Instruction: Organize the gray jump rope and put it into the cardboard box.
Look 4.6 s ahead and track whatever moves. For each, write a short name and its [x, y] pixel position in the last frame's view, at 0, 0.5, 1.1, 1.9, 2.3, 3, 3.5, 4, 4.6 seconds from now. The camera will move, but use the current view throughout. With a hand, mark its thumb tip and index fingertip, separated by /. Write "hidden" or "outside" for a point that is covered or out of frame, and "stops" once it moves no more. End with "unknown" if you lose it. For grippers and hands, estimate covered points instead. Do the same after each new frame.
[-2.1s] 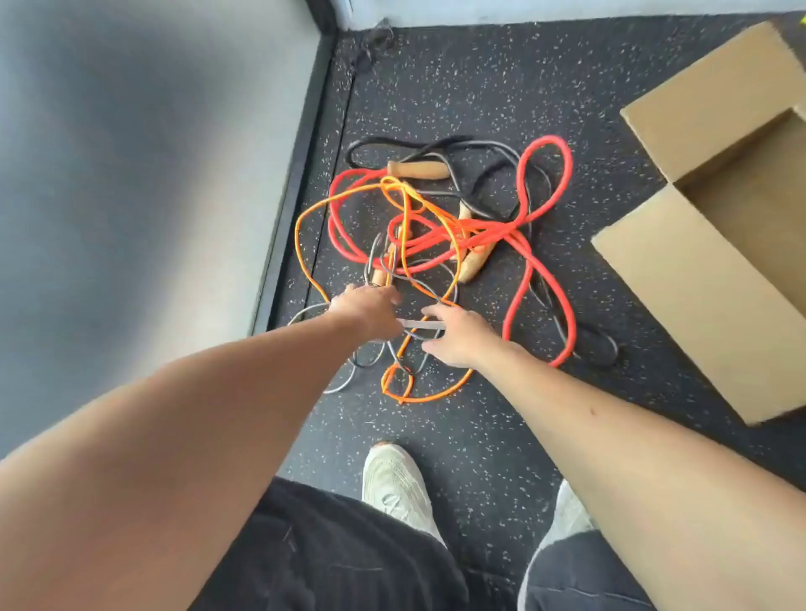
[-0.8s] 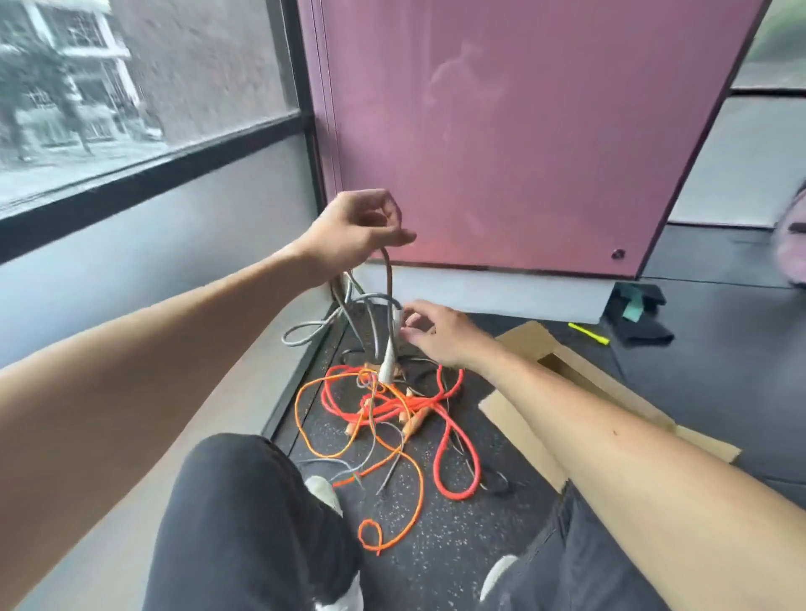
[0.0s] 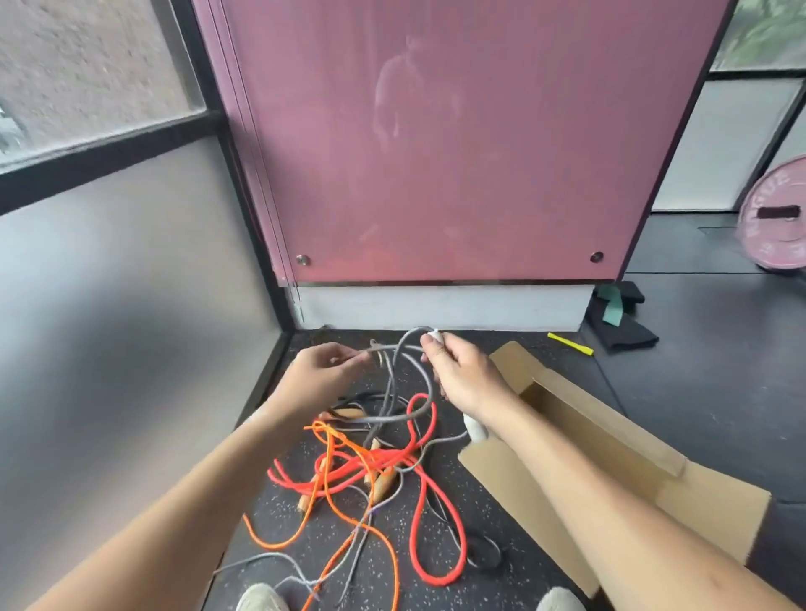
gray jump rope: [405, 372] [423, 355] [415, 366] [422, 340] [419, 344] [432, 339] [411, 384] [417, 374] [429, 341]
left hand: [373, 356]/[362, 354] [444, 377]/[406, 387] [439, 396]/[404, 388] [341, 336]/[313, 381] [376, 358]/[379, 375] [329, 357]/[336, 366] [369, 384]/[363, 421] [361, 366]/[375, 377] [376, 350]/[374, 364]
right hand: [428, 332]/[425, 360] [428, 314]/[408, 339] [421, 369]/[419, 382] [530, 358]/[516, 352] [417, 362]/[416, 355] [545, 302]/[534, 322] [512, 322]/[501, 326] [467, 386]/[418, 339] [478, 322]/[472, 327]

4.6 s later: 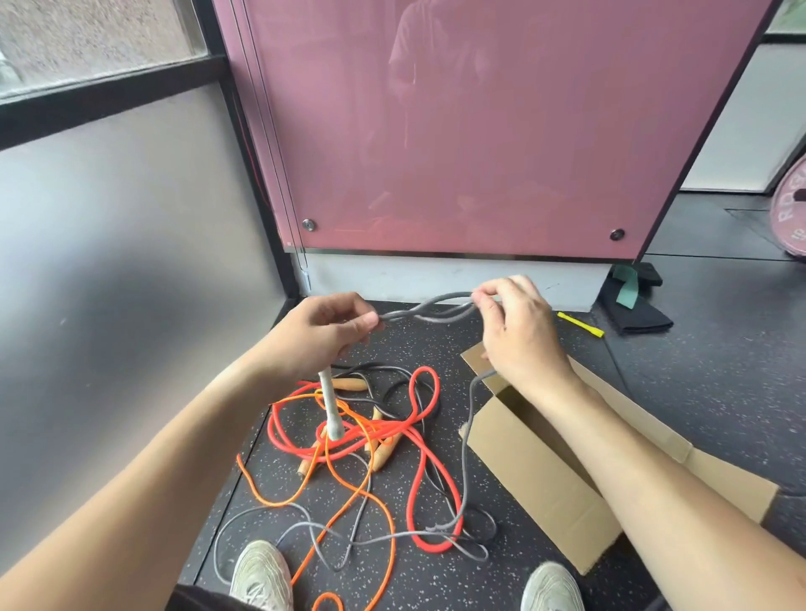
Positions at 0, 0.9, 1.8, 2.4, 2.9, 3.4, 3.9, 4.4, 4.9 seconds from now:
gray jump rope: [435, 312] [400, 309] [428, 397] [449, 368] [415, 306] [386, 440] [398, 342] [387, 375] [395, 360]
left hand: [378, 319]/[376, 334] [316, 284]/[319, 290] [410, 351]/[382, 371] [315, 286]/[329, 307] [200, 289]/[216, 283] [381, 306]/[394, 320] [403, 354]/[379, 374] [425, 331]/[429, 352] [380, 252]/[382, 284]
right hand: [488, 295]/[482, 300] [525, 337]/[528, 307] [414, 371]/[435, 371] [443, 356]/[451, 361] [569, 313]/[567, 342] [433, 357]/[420, 299] [549, 269]/[538, 282] [423, 329]/[427, 303] [412, 343]/[416, 366]

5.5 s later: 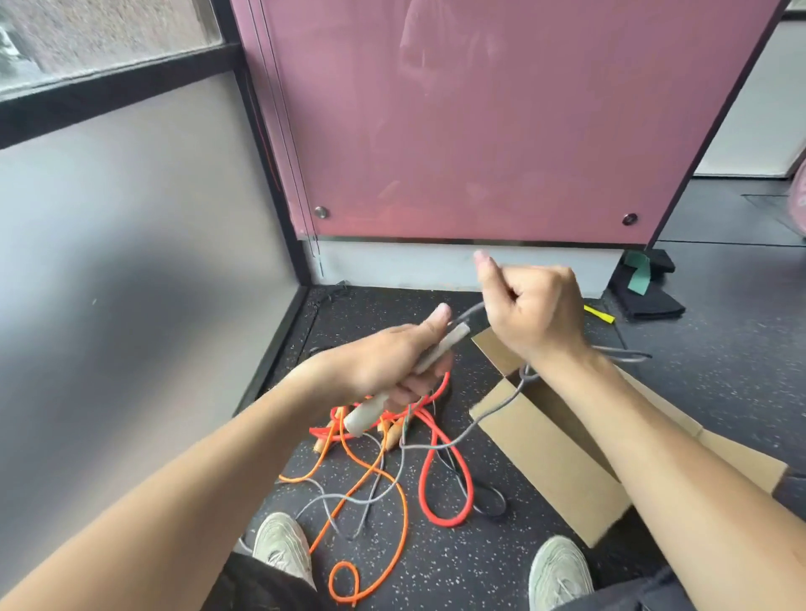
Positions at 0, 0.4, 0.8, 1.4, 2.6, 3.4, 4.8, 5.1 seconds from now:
gray jump rope: [435, 353] [385, 296] [377, 302] [392, 284] [362, 262] [413, 326] [344, 261] [402, 311]
left hand: [447, 306]/[433, 369] [344, 213]/[354, 229] [382, 271]/[368, 286] [332, 192]/[351, 207] [296, 184]/[324, 201] [390, 230]/[406, 250] [314, 206]/[333, 225] [426, 309]/[400, 336]
right hand: [482, 248]/[526, 304] [405, 321]/[430, 369] [438, 339]/[467, 352] [440, 332]/[471, 347] [432, 357]/[450, 373] [430, 285]/[420, 310] [384, 349]/[418, 379] [453, 327]/[479, 339]

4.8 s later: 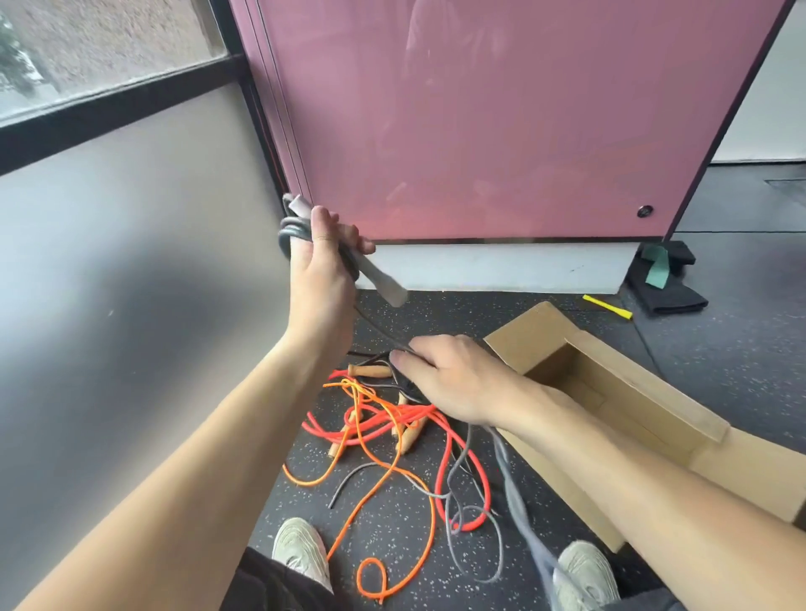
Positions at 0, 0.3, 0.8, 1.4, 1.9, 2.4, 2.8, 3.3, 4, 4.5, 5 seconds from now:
gray jump rope: [346, 265] [407, 314] [393, 313] [362, 277] [424, 363] [434, 391] [437, 339] [266, 272] [472, 379] [306, 256] [412, 347]
left hand: [314, 210]/[335, 229] [432, 311]/[406, 339] [422, 327]/[380, 336] [326, 266]/[319, 282] [427, 368]/[399, 378] [484, 392]/[472, 402] [438, 246]/[435, 291] [183, 214]/[201, 233] [502, 337]/[475, 386] [280, 219]/[294, 230] [420, 282]/[428, 345]
right hand: [390, 352]/[425, 383] [460, 328]/[486, 340] [430, 340]/[483, 341] [469, 267]/[466, 319] [530, 256]/[508, 269] [525, 255]/[505, 263] [512, 286]/[495, 307] [513, 278]/[516, 297] [650, 233]/[630, 262] [415, 344]/[437, 389] [453, 276]/[478, 314]

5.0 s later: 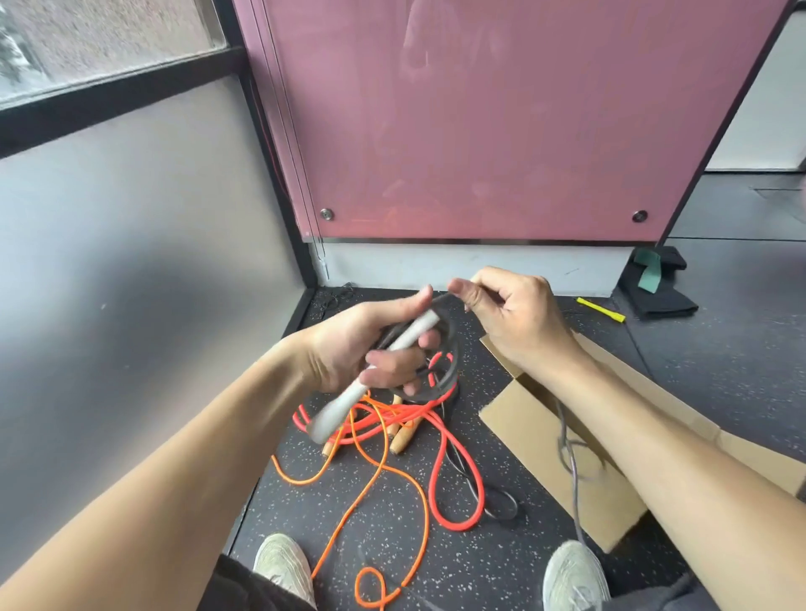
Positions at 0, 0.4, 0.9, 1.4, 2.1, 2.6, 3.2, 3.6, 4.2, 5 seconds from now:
gray jump rope: [416, 346] [314, 250] [405, 346] [316, 245] [409, 300] [382, 353] [333, 265] [390, 352] [433, 332] [437, 339]
left hand: [425, 281]/[433, 345] [286, 200]/[303, 217] [421, 287]/[429, 353] [285, 199]/[306, 209] [375, 226]/[410, 257] [413, 336]/[392, 369] [328, 220]/[342, 246] [436, 337]/[408, 362] [454, 323]/[434, 341] [451, 284]/[437, 321]
right hand: [458, 276]/[481, 314] [398, 345]/[425, 377] [463, 287]/[488, 306] [409, 356]/[447, 380] [450, 293]/[460, 329] [434, 300]/[462, 336] [398, 369]/[430, 403] [447, 301]/[457, 307] [483, 272]/[467, 297] [452, 305]/[441, 311]

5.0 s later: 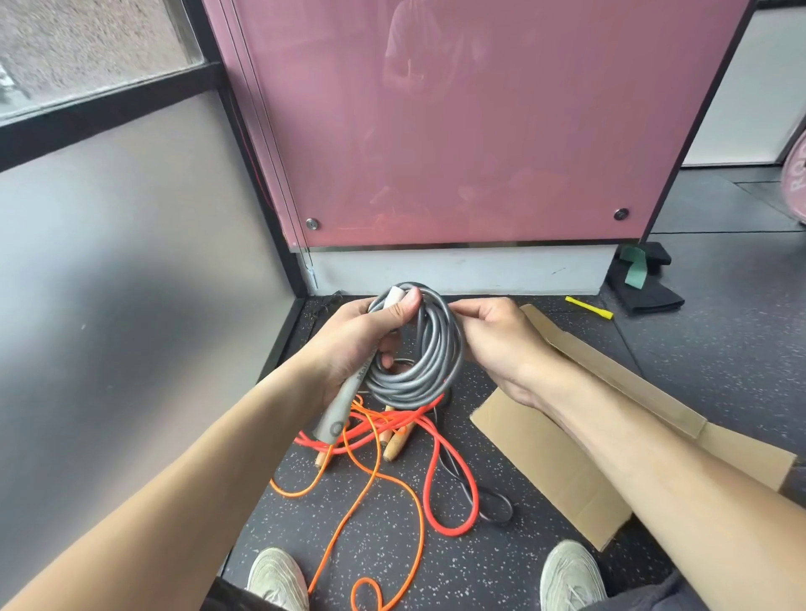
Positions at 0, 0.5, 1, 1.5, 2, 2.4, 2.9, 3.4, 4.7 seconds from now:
gray jump rope: [413, 346] [409, 351] [401, 347] [376, 327] [386, 315] [426, 358] [408, 346] [408, 347] [415, 337]
left hand: [423, 292]/[411, 329] [433, 306]/[415, 319] [434, 308]/[413, 323] [392, 274]/[371, 306] [387, 257]/[393, 289] [458, 311]/[440, 332] [428, 286]/[420, 315] [404, 279]/[419, 307] [419, 268]/[413, 297]
right hand: [429, 312]/[418, 318] [426, 312]/[399, 309] [408, 380]/[402, 338] [412, 314]/[432, 332] [508, 265]/[496, 270] [424, 336]/[424, 340] [451, 364]/[430, 360] [436, 311]/[423, 306] [416, 331]/[453, 289]

